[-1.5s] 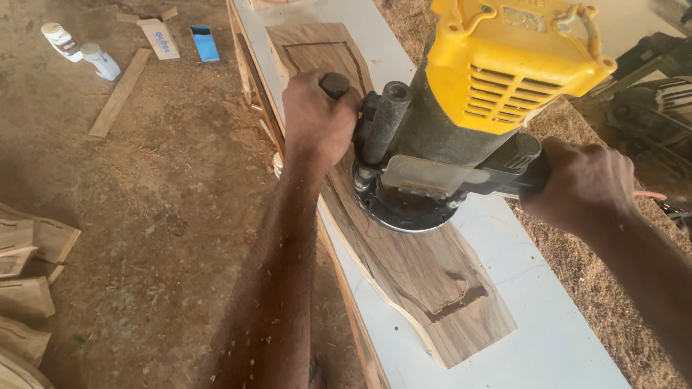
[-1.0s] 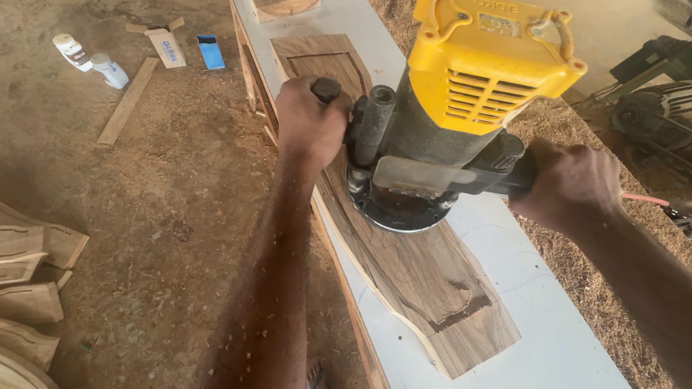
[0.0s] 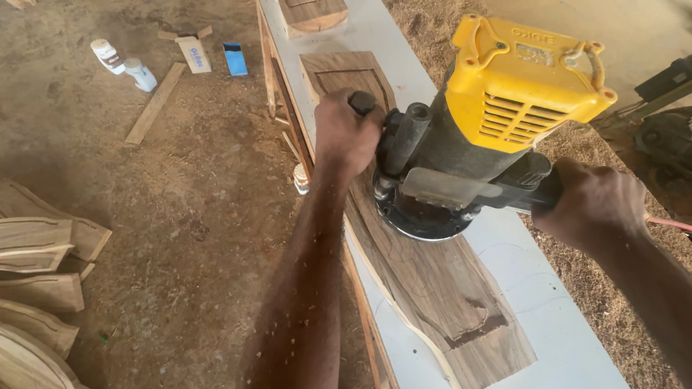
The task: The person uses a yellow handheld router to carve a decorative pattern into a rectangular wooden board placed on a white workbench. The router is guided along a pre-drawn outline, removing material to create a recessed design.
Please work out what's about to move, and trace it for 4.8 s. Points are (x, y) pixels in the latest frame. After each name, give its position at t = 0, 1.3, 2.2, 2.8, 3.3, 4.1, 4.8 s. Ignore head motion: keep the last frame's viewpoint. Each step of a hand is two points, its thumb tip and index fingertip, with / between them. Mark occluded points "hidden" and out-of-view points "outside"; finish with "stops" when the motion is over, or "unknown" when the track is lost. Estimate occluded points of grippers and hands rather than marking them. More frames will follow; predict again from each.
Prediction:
yellow and black handheld router: (480, 138) (508, 155) (501, 149) (527, 127) (528, 129) (513, 131) (499, 135)
left hand: (370, 112)/(372, 121) (400, 106)/(394, 108) (392, 100)/(387, 105) (395, 105)/(387, 108) (394, 98)/(387, 109) (389, 94)/(382, 78) (390, 94)/(383, 99)
right hand: (546, 194)/(562, 192) (573, 224)/(600, 244) (574, 219)/(589, 232) (573, 187)/(592, 176) (579, 195)/(587, 180) (563, 214)/(574, 199) (546, 226)/(555, 207)

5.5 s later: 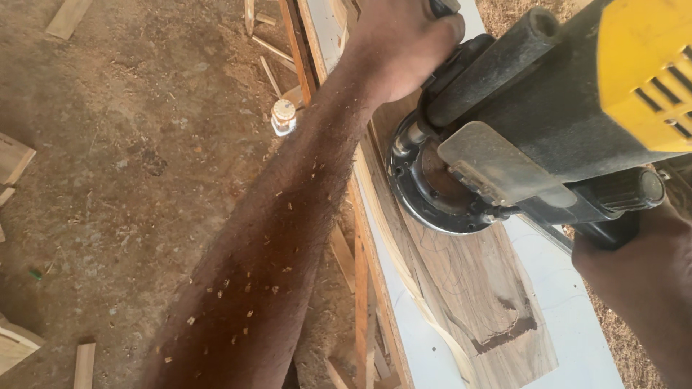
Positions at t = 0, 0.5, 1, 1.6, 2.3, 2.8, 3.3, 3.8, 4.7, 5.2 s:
yellow and black handheld router: (576, 111) (566, 116) (567, 127) (571, 136) (545, 50) (540, 70) (547, 62) (542, 58) (523, 62) (505, 63)
left hand: (455, 24)/(438, 29) (452, 26)/(437, 24) (436, 31)/(421, 46) (434, 26)/(423, 39) outside outside outside outside outside outside/(355, 0)
right hand: (584, 225)/(598, 207) (575, 233)/(590, 214) (589, 225)/(610, 194) (594, 224)/(619, 208) (590, 164)/(614, 163) (592, 176)/(611, 182) (575, 173)/(603, 164) (578, 162)/(607, 152) (576, 155)/(597, 150) (570, 149)/(582, 142)

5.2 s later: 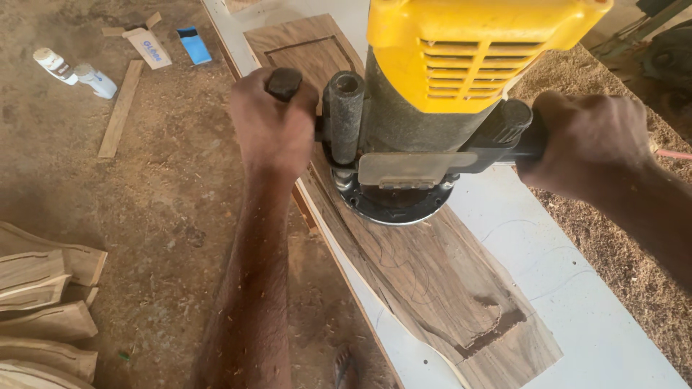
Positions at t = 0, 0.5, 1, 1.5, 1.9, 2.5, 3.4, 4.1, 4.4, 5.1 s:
yellow and black handheld router: (438, 103) (433, 103) (432, 93) (436, 86) (439, 82) (442, 80) (440, 77) (436, 75) (435, 76) (422, 82)
right hand: (541, 146)/(550, 137) (531, 144)/(541, 132) (531, 138)/(539, 129) (527, 132)/(537, 120) (530, 124)/(539, 115) (527, 128)/(539, 113) (519, 116)/(533, 108) (516, 114)/(529, 106) (512, 108)/(528, 104) (509, 127)/(515, 114)

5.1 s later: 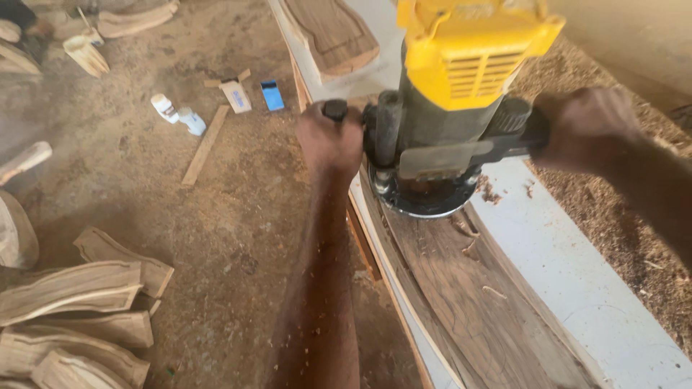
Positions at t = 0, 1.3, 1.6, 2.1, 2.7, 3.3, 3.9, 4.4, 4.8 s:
yellow and black handheld router: (456, 103) (461, 140) (464, 148) (468, 156) (475, 165) (485, 173) (490, 180) (498, 185) (506, 189)
left hand: (351, 107)/(349, 119) (345, 143)/(346, 156) (351, 151)/(349, 166) (352, 161)/(352, 175) (355, 171)/(354, 189) (357, 180)/(356, 200) (360, 194)/(362, 212) (365, 205)/(371, 224) (378, 218)/(383, 234)
right hand: (544, 147)/(550, 135) (556, 172)/(561, 157) (560, 178)/(566, 162) (560, 179)/(566, 164) (565, 185)/(568, 169) (559, 173)/(566, 167) (569, 179)/(572, 171) (580, 185)/(588, 175) (575, 170)/(592, 166)

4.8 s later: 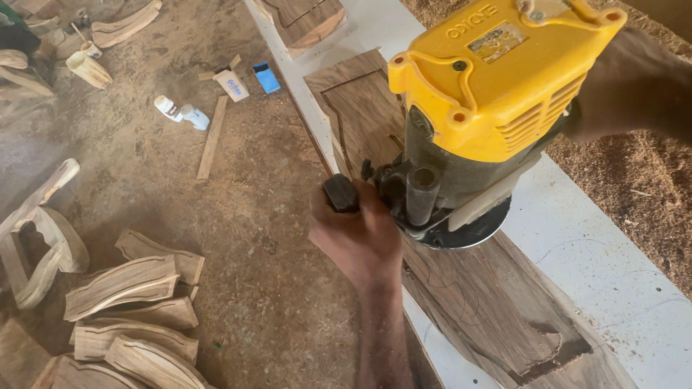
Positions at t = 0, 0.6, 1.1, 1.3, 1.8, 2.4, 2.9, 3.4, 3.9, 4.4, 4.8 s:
yellow and black handheld router: (484, 134) (499, 133) (548, 126) (548, 122) (546, 107) (556, 100) (561, 108) (564, 118) (560, 121) (542, 133) (538, 142)
left hand: (355, 184)/(362, 199) (369, 190)/(372, 196) (379, 169)/(379, 175) (377, 151)/(379, 161) (381, 128)/(380, 134) (390, 121)/(389, 130) (400, 113)/(392, 124) (405, 113)/(400, 116) (406, 110)/(398, 114) (400, 117)/(394, 127) (382, 135)/(381, 147)
right hand: (563, 102)/(580, 93) (533, 113)/(555, 106) (598, 102)/(634, 99) (631, 134)/(673, 136) (635, 133)/(661, 123) (663, 140)/(670, 127) (666, 169)/(670, 145) (670, 191)/(681, 167) (663, 208)/(686, 182) (643, 206)/(665, 188) (648, 193)/(657, 178)

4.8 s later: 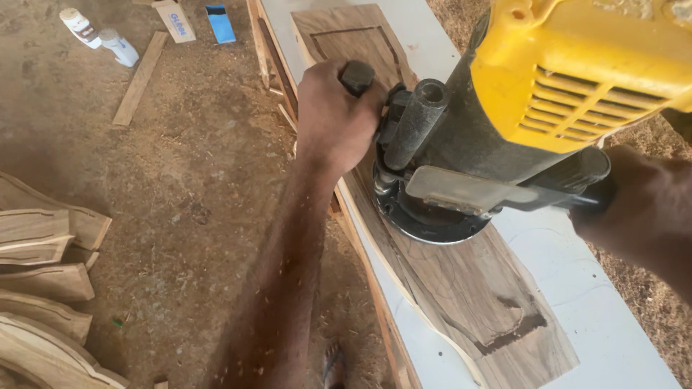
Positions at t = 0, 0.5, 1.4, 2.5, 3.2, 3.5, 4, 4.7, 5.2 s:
yellow and black handheld router: (514, 130) (542, 114) (509, 76) (463, 60) (451, 102) (429, 86) (422, 63) (441, 91) (433, 79)
left hand: (371, 92)/(369, 104) (388, 87)/(386, 97) (394, 45)/(388, 49) (366, 24)/(356, 42) (348, 59)/(340, 67) (327, 41)/(323, 57) (352, 5)/(342, 21) (357, 45)/(346, 59) (349, 27)/(340, 19)
right hand: (581, 194)/(591, 181) (602, 182)/(614, 161) (582, 165)/(604, 159) (540, 143)/(557, 137) (526, 165)/(541, 162) (506, 157)/(526, 154) (502, 139)/(519, 127) (524, 154)/(542, 151) (516, 143)/(531, 141)

